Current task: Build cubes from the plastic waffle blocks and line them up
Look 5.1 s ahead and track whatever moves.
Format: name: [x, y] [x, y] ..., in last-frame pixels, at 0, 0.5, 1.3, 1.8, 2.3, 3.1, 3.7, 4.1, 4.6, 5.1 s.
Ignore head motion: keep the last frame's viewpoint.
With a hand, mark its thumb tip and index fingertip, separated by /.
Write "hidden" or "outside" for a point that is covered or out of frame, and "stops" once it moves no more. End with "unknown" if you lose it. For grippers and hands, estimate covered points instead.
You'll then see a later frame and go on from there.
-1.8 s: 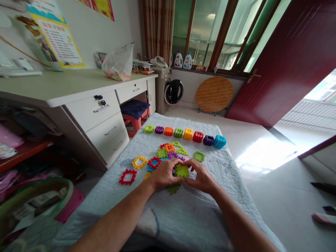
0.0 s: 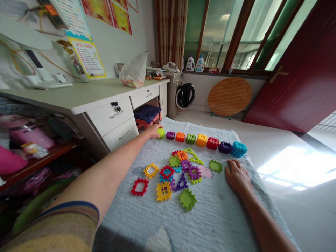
green solid waffle tile: [174, 162] [174, 162] [174, 162] [174, 162] [174, 162] [175, 161] [182, 172] [187, 183] [189, 183] [207, 172]
green solid waffle tile: [216, 166] [216, 166] [216, 166] [216, 166] [216, 166] [213, 175] [214, 175] [216, 183] stops
left hand: [159, 137]/[163, 129] [159, 138]/[164, 130] [169, 150]/[174, 137] [165, 160]/[171, 156] [168, 163]/[173, 160] [172, 165]/[174, 157] [174, 170]/[179, 170] [174, 172]/[184, 169] [167, 164]/[173, 162] [161, 159]/[164, 155]
right hand: [227, 167]/[227, 161] [227, 167]/[227, 161] [228, 167]/[228, 162] [221, 171]/[219, 171] [191, 206]/[190, 195] [216, 169]/[213, 167] [210, 177]/[209, 168] [183, 189]/[186, 172] [183, 190]/[187, 174] [204, 177]/[203, 163]

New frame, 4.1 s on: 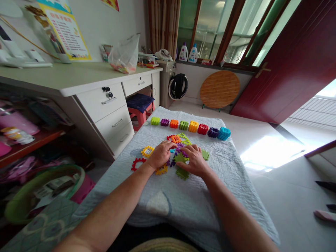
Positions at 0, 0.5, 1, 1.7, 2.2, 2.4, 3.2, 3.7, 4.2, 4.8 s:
green solid waffle tile: [181, 159] [182, 159] [197, 150] [202, 152] [204, 152] [203, 152] [184, 121] stops
green solid waffle tile: [205, 155] [205, 155] [205, 155] [205, 155] [203, 155] [202, 154] [182, 121] [181, 122] hidden hidden
left hand: [169, 151]/[178, 149] [163, 145]/[168, 143] [157, 141]/[160, 137] [158, 141]/[161, 138] [158, 141]/[161, 138] [159, 142]/[162, 138] [162, 143]/[166, 140] [163, 142]/[167, 140] [161, 143]/[165, 140] [161, 143]/[164, 141]
right hand: [177, 163]/[179, 151] [176, 165]/[181, 153] [194, 154]/[194, 143] [204, 158]/[199, 146] [202, 156]/[204, 150] [202, 157]/[205, 151] [183, 125]/[185, 120] [183, 126]/[185, 118] [186, 153]/[182, 147] [191, 153]/[187, 151]

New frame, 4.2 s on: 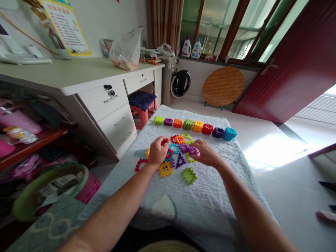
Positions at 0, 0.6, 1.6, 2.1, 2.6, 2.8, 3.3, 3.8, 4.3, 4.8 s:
purple square waffle tile: [193, 150] [198, 152] [201, 154] [186, 148] [186, 149] [185, 149] [189, 147] stops
purple window waffle tile: [184, 148] [184, 148] [184, 148] [184, 148] [185, 151] [185, 151] [190, 149] stops
right hand: [192, 155]/[187, 148] [196, 155]/[192, 152] [206, 162]/[198, 151] [187, 154]/[185, 143] [185, 155]/[185, 147] [184, 155]/[185, 146] [187, 152]/[190, 147] [190, 153]/[193, 148] stops

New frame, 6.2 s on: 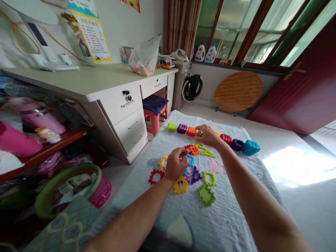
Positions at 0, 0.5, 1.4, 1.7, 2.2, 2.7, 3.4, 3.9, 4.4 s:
green solid waffle tile: [207, 195] [207, 195] [211, 186] [221, 166] [221, 173] [222, 172] [205, 130] [203, 131] [202, 131]
red round-hole waffle tile: [184, 167] [184, 167] [184, 164] [185, 164] [183, 159] stops
left hand: [183, 158]/[188, 155] [178, 155]/[182, 152] [186, 164]/[187, 163] [186, 165]/[189, 163] [182, 156]/[183, 154] [179, 156]/[182, 154] [182, 158]/[185, 155] stops
right hand: [195, 139]/[194, 131] [211, 180]/[209, 179] [214, 183]/[212, 181] [224, 164]/[221, 163] [221, 168]/[219, 166] [223, 178]/[221, 169] [206, 135]/[206, 128] [204, 138]/[203, 129] [203, 137]/[203, 129]

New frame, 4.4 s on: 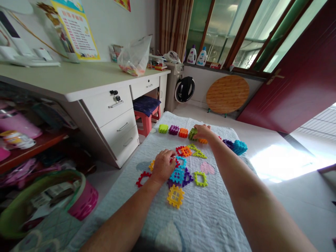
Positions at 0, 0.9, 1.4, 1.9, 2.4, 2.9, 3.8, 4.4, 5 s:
lime green square frame tile: [201, 179] [201, 179] [201, 178] [196, 173] [193, 172] [167, 135] [164, 128] stops
orange waffle tile: [185, 151] [185, 151] [185, 151] [185, 151] [185, 151] [185, 151] [185, 151] [185, 151] [196, 156]
left hand: [173, 159]/[176, 157] [171, 157]/[174, 155] [156, 145]/[157, 143] [183, 166]/[185, 159] [192, 180]/[197, 168] [165, 141]/[171, 131] [160, 131]/[165, 123] [179, 153]/[180, 148] [195, 155]/[195, 154]
right hand: [194, 138]/[194, 130] [200, 158]/[197, 154] [201, 185]/[198, 175] [192, 176]/[191, 165] [192, 179]/[195, 167] [204, 165]/[203, 160] [205, 166]/[203, 165] [204, 167]/[202, 165] [202, 167]/[205, 152]

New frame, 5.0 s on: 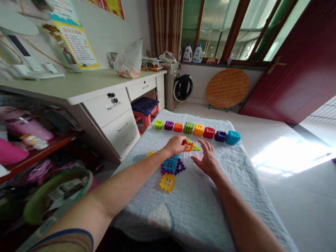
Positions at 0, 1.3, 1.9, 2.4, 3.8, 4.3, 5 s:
orange waffle tile: [188, 146] [178, 125] stops
red round-hole waffle tile: [167, 154] [167, 154] [167, 154] [167, 154] [162, 143] [161, 148] [161, 148]
red square frame tile: [141, 169] [141, 169] [141, 169] [141, 169] [141, 169] [141, 169] [149, 170]
left hand: [187, 146]/[187, 145] [173, 129]/[177, 124] [175, 128]/[179, 123] [176, 131]/[179, 127] [161, 143]/[166, 139] [151, 155]/[151, 148] [149, 168]/[152, 169]

